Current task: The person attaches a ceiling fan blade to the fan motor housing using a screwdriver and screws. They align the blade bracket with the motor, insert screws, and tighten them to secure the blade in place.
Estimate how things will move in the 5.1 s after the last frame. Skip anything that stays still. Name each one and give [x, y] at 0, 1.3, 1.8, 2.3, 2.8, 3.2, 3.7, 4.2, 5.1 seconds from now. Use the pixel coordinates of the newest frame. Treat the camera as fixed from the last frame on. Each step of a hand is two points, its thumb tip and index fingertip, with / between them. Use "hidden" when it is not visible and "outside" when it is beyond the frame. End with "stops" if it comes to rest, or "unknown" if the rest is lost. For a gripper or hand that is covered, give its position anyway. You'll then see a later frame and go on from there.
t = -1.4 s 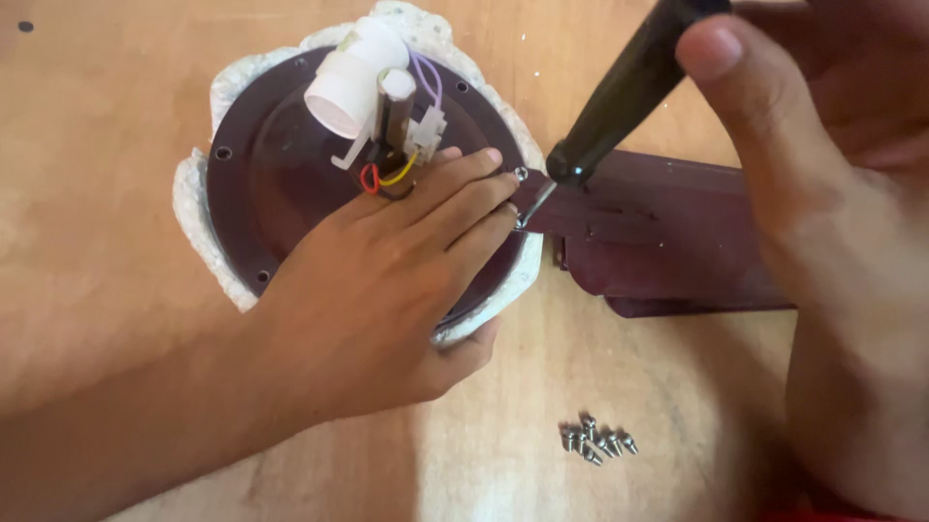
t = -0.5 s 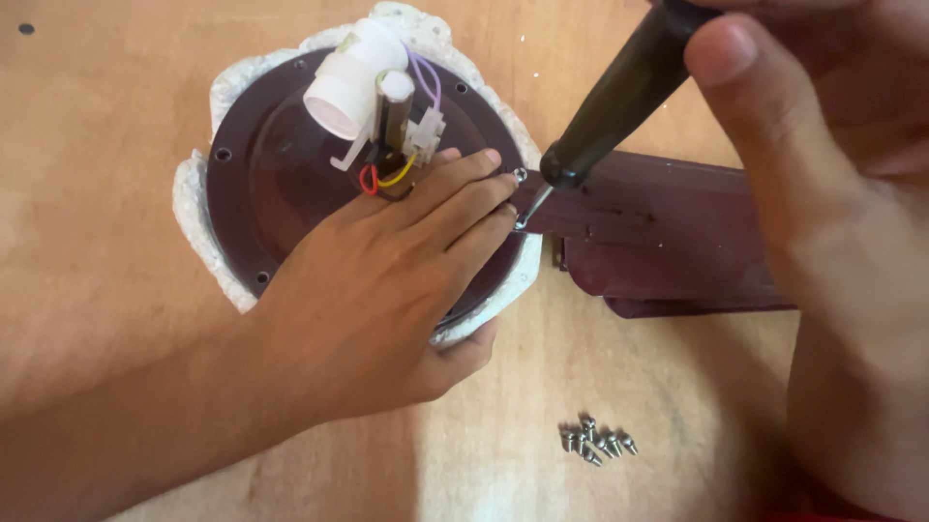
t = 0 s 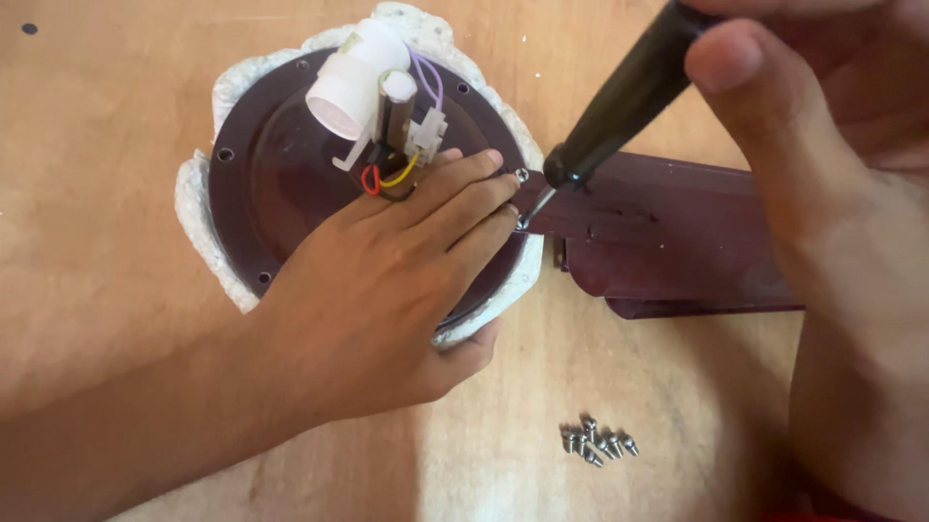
black-handled screwdriver: [617, 112] [622, 118] [625, 130] [628, 126] stops
right hand: [704, 59]/[713, 27] [701, 62]/[711, 32] [684, 86]/[723, 64] [690, 61]/[722, 29] [708, 86]/[734, 60] [709, 61]/[721, 21] [706, 71]/[718, 36] [725, 72]/[727, 56] [720, 60]/[721, 16]

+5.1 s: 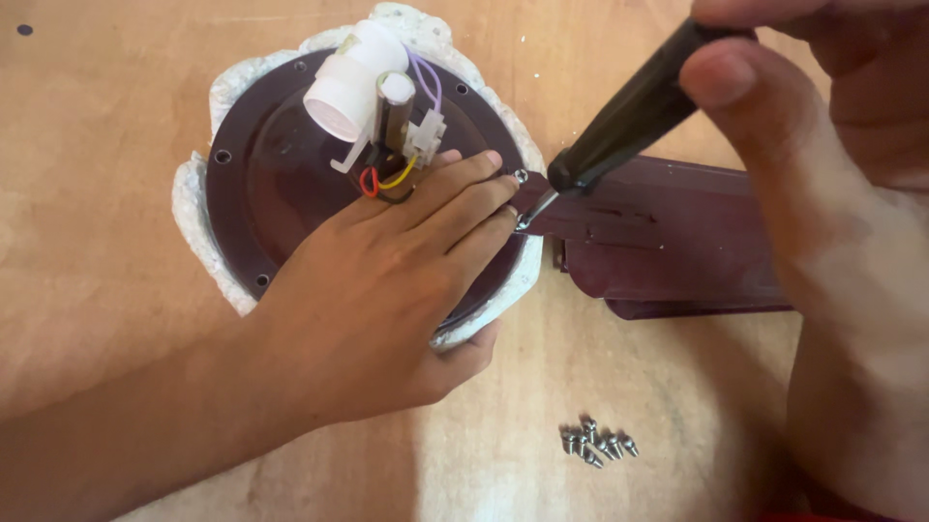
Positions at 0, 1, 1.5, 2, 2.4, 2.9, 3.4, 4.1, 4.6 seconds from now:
black-handled screwdriver: [627, 125] [617, 104] [615, 99] [620, 107] [615, 106] [616, 111] [624, 106] stops
right hand: [713, 63]/[714, 20] [721, 68]/[727, 39] [707, 45]/[703, 7] [705, 65]/[724, 18] [700, 69]/[711, 19] [710, 62]/[719, 21] [715, 46]/outside [721, 70]/[723, 25] [719, 58]/[726, 11]

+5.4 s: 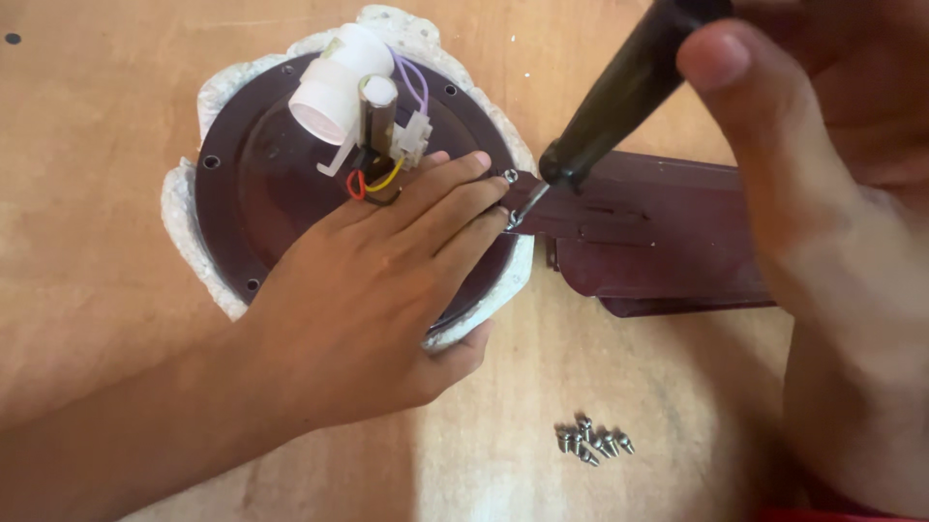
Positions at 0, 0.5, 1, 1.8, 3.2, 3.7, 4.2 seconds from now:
black-handled screwdriver: [614, 103] [611, 88] [617, 88] [621, 84] [638, 101] [637, 108] [626, 101]
right hand: [709, 63]/[708, 28] [699, 46]/[697, 16] [711, 30]/[707, 9] [720, 32]/[693, 7] [692, 40]/[710, 3] [679, 44]/[709, 15] [692, 52]/[697, 8]

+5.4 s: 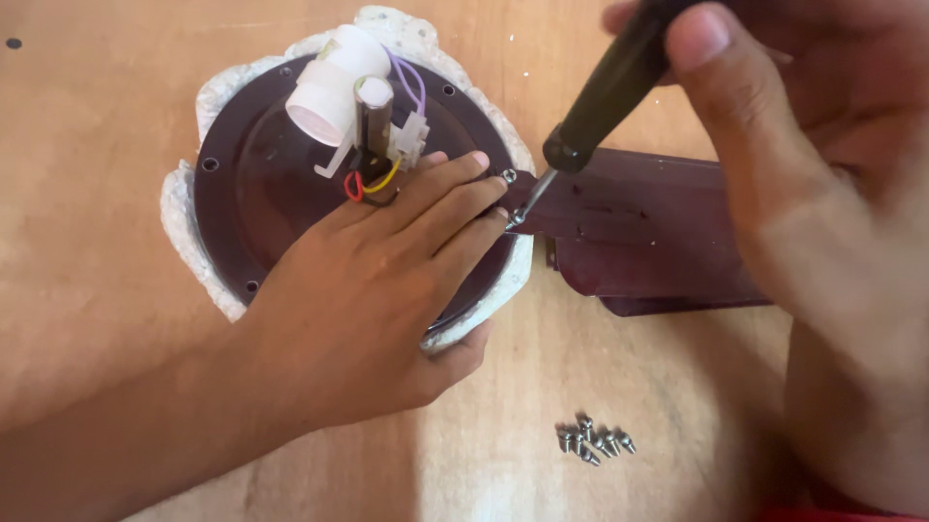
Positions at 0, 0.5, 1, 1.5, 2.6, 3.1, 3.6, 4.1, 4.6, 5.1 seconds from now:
black-handled screwdriver: [613, 86] [613, 87] [618, 103] [615, 93] [620, 100] [628, 97] [625, 84] [625, 92] [616, 93] [618, 89]
right hand: [699, 49]/[680, 17] [690, 29]/outside [666, 47]/[681, 5] [666, 46]/[684, 8] [681, 55]/[697, 8] [683, 46]/[690, 7] [689, 44]/outside [684, 47]/outside [658, 55]/outside [684, 63]/outside

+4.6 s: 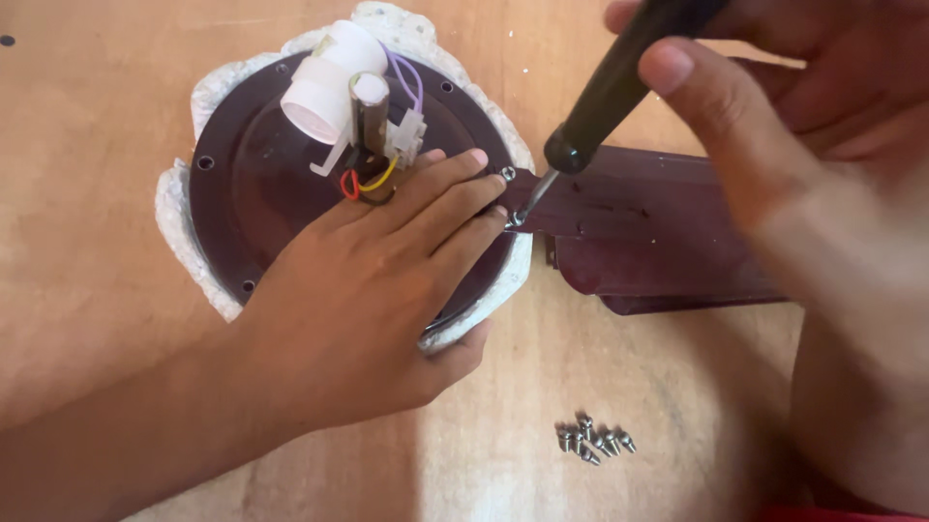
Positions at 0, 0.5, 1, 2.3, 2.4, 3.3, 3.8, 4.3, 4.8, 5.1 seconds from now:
right hand: [657, 48]/outside [682, 56]/outside [682, 48]/outside [662, 45]/[678, 0] [670, 38]/[670, 12] [675, 45]/outside [681, 50]/outside [682, 44]/outside [662, 51]/outside [665, 37]/[675, 17]

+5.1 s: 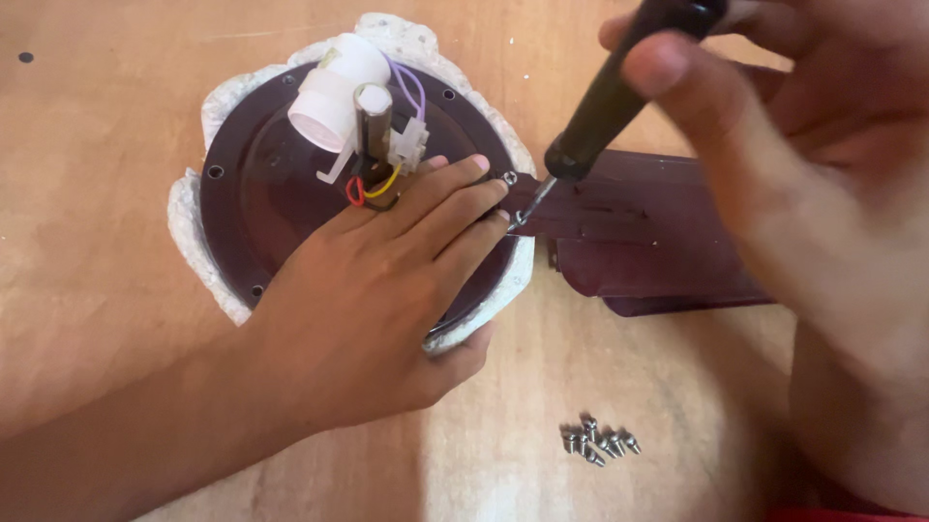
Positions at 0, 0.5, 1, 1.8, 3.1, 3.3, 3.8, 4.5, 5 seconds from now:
right hand: [658, 44]/[667, 25] [665, 43]/[675, 2] [654, 48]/outside [656, 71]/[677, 0] [677, 62]/outside [664, 48]/outside [670, 44]/outside [682, 55]/outside [693, 57]/[677, 4]

